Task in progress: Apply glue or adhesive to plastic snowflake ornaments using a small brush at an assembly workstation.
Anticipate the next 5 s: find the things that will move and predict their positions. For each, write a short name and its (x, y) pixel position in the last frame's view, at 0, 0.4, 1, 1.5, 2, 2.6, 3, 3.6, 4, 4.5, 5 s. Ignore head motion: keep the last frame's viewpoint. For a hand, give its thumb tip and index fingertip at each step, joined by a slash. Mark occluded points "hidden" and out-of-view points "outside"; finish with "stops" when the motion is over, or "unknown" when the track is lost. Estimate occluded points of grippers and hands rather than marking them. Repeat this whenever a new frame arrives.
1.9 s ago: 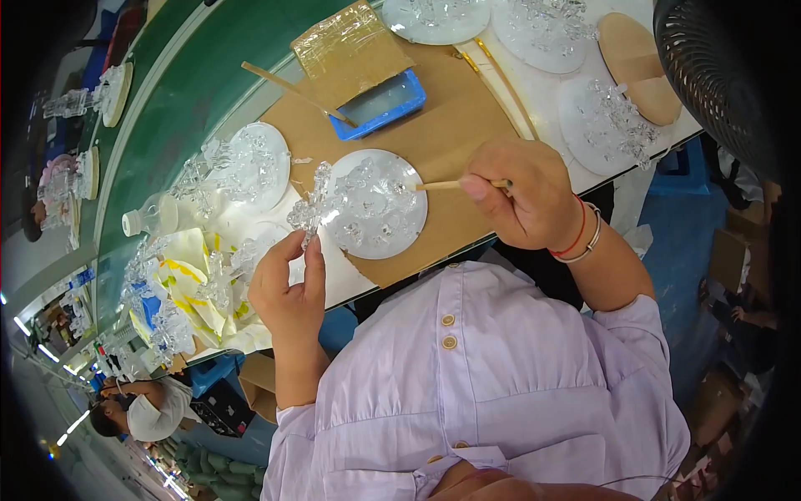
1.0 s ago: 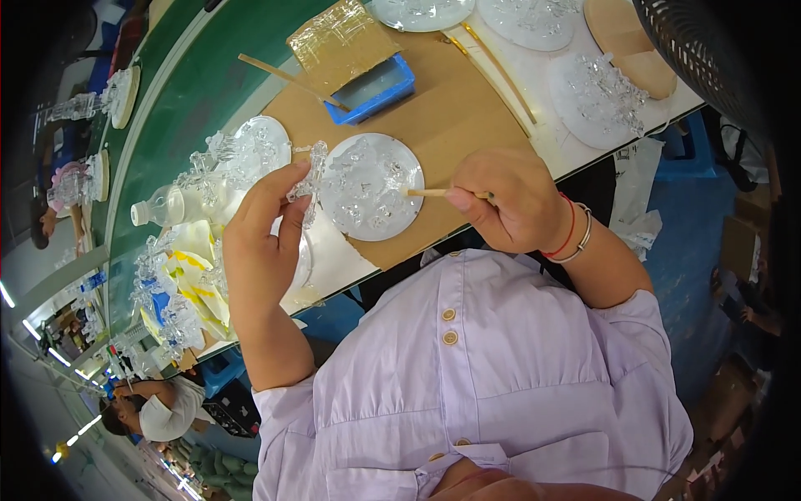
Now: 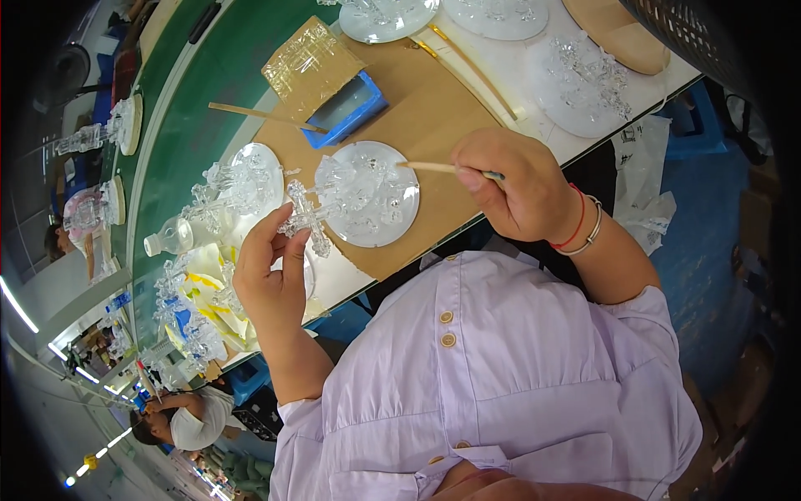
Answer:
wooden-handled glue brush: (451, 169) (454, 174) (458, 175) (453, 187) (457, 195) (493, 183) (494, 167) (478, 193) (490, 178) (484, 185) (486, 198)
clear plastic ornament on round white base: (359, 195) (358, 196) (361, 195) (364, 199) (365, 203) (367, 204) (386, 190) stops
left hand: (307, 233)/(286, 211) (304, 231)/(284, 211) (305, 229)/(284, 209) (314, 232)/(291, 212) (323, 238)/(297, 219) (338, 238)/(307, 224) (373, 231)/(337, 221) (376, 235)/(340, 221) (365, 236)/(340, 219) (365, 236)/(343, 220) (370, 235)/(349, 221)
right hand: (462, 171)/(461, 163) (467, 178)/(467, 170) (470, 170)/(472, 164) (469, 181)/(471, 176) (477, 189)/(477, 185) (517, 177)/(514, 172) (518, 161)/(521, 153) (493, 187)/(499, 181) (504, 169)/(512, 170) (498, 176)/(507, 176) (497, 187)/(505, 187)

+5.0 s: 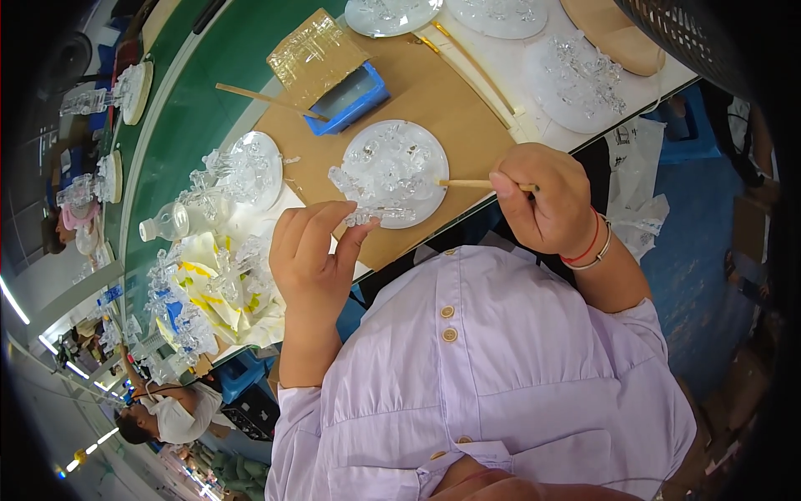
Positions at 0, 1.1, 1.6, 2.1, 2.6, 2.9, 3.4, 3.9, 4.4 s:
wooden-handled glue brush: (484, 184) (482, 178) (410, 69) (375, 77) (449, 187) (428, 190) (443, 169) (433, 154) (432, 187)
clear plastic ornament on round white base: (392, 175) (386, 176) (352, 188) (345, 192) (351, 186) stops
left hand: (368, 221)/(349, 206) (382, 216)/(359, 208) (363, 219)/(338, 217) (361, 226)/(336, 225) (365, 218)/(341, 217) stops
right hand: (495, 173)/(504, 174) (491, 175)/(500, 175) (435, 66)/(434, 52) (385, 79)/(384, 62) (469, 181)/(471, 175) (441, 188)/(444, 181) (455, 158)/(463, 158) (445, 147)/(449, 142) (446, 183)/(447, 182)

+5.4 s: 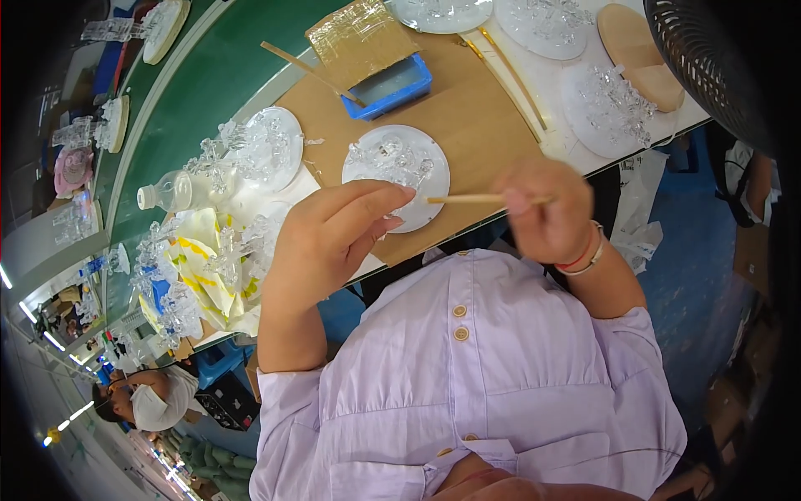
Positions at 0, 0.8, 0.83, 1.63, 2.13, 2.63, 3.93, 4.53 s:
wooden-handled glue brush: (486, 199) (432, 55) (437, 54) (468, 161) (457, 160) (460, 160) (472, 170) (469, 175)
clear plastic ornament on round white base: (396, 174) (370, 169) (370, 170) (377, 172) (377, 172) (377, 171) (379, 172) (384, 175)
left hand: (396, 223)/(406, 192) (384, 185)/(373, 156) (383, 187)/(373, 158) (386, 184)/(374, 154) (386, 182)/(373, 152) (386, 183)/(372, 153) (383, 181)/(374, 154) (388, 173)/(375, 149)
right hand: (512, 185)/(516, 184) (435, 52)/(439, 42) (441, 48)/(445, 40) (488, 165)/(487, 155) (481, 163)/(477, 156) (480, 161)/(478, 153) (487, 172)/(485, 163) (488, 177)/(486, 172)

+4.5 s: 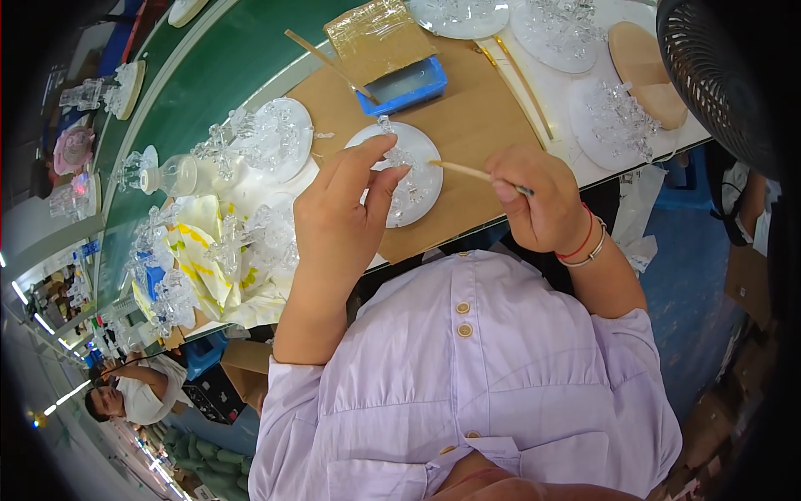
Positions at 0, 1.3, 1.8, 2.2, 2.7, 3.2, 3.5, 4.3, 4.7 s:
wooden-handled glue brush: (481, 175) (491, 193) (493, 179) (494, 181) (491, 205) (472, 241) (475, 233) (480, 238) (501, 196)
clear plastic ornament on round white base: (397, 170) (407, 178) (408, 178) stops
left hand: (401, 168)/(391, 143) (413, 162)/(396, 143) (410, 164)/(393, 141) (407, 158)/(392, 134) (407, 153)/(393, 131) (414, 152)/(394, 132) stops
right hand: (499, 178)/(497, 174) (509, 197)/(507, 193) (511, 180)/(509, 176) (510, 184)/(511, 178) (508, 209)/(509, 208) (487, 244)/(488, 241) (490, 235)/(489, 233) (498, 241)/(497, 239) (516, 193)/(518, 190)

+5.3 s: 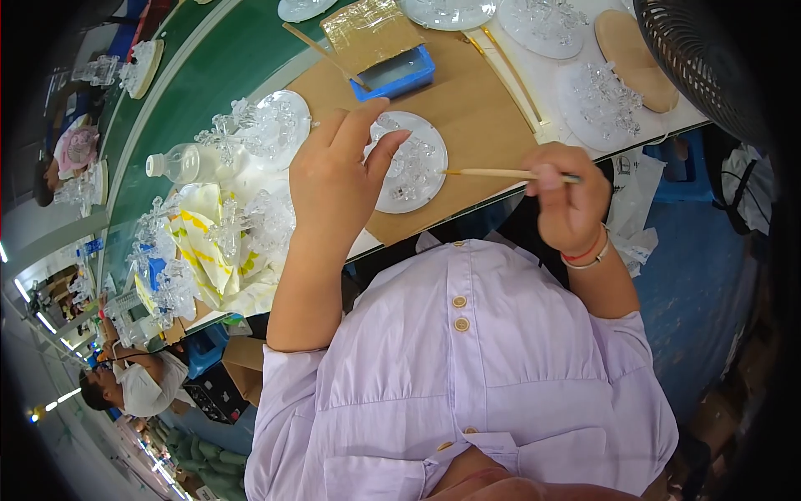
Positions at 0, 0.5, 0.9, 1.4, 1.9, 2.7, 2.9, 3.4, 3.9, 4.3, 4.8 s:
wooden-handled glue brush: (513, 174) (598, 102) (519, 46) (526, 33) (580, 31) (525, 35) (438, 42) (400, 48) (413, 37) (424, 39) (441, 30)
clear plastic ornament on round white base: (403, 162) (281, 141) outside outside stops
clear plastic ornament on round white base: (305, 6) (305, 6) (305, 6) (305, 6) outside (356, 167) (366, 160) (381, 163) (395, 164) stops
left hand: (398, 134)/(383, 114) (166, 159)/(139, 161) outside/(168, 6) outside outside (295, 159)/(290, 141) (322, 140)/(318, 120) (331, 171)/(307, 151) (330, 165)/(323, 153) stops
right hand: (538, 171)/(535, 165) (708, 169)/(682, 129) (602, 138)/(596, 101) (632, 122)/(605, 83) (632, 102)/(633, 78) (549, 32)/(557, 23) (449, 27)/(461, 19) (396, 43)/(406, 34) (406, 23)/(419, 22) (415, 25)/(433, 24) (446, 4)/(457, 5)

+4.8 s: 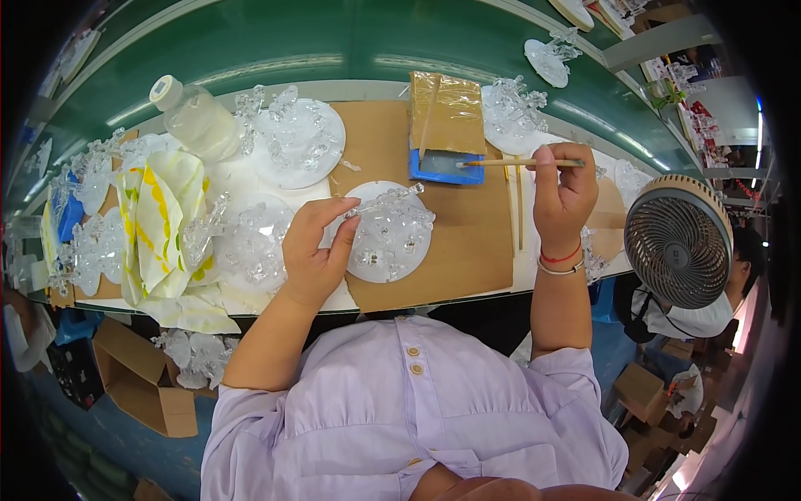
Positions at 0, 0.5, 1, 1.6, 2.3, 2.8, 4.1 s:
wooden-handled glue brush: (521, 163) (535, 189) (502, 171) (527, 175) (472, 294) (443, 285) (448, 254)
right hand: (540, 149)/(545, 154) (566, 198)/(574, 195) (513, 172)/(519, 164) (559, 176)/(563, 171) (484, 308)/(498, 303) (452, 304)/(467, 306) (467, 264)/(469, 257)

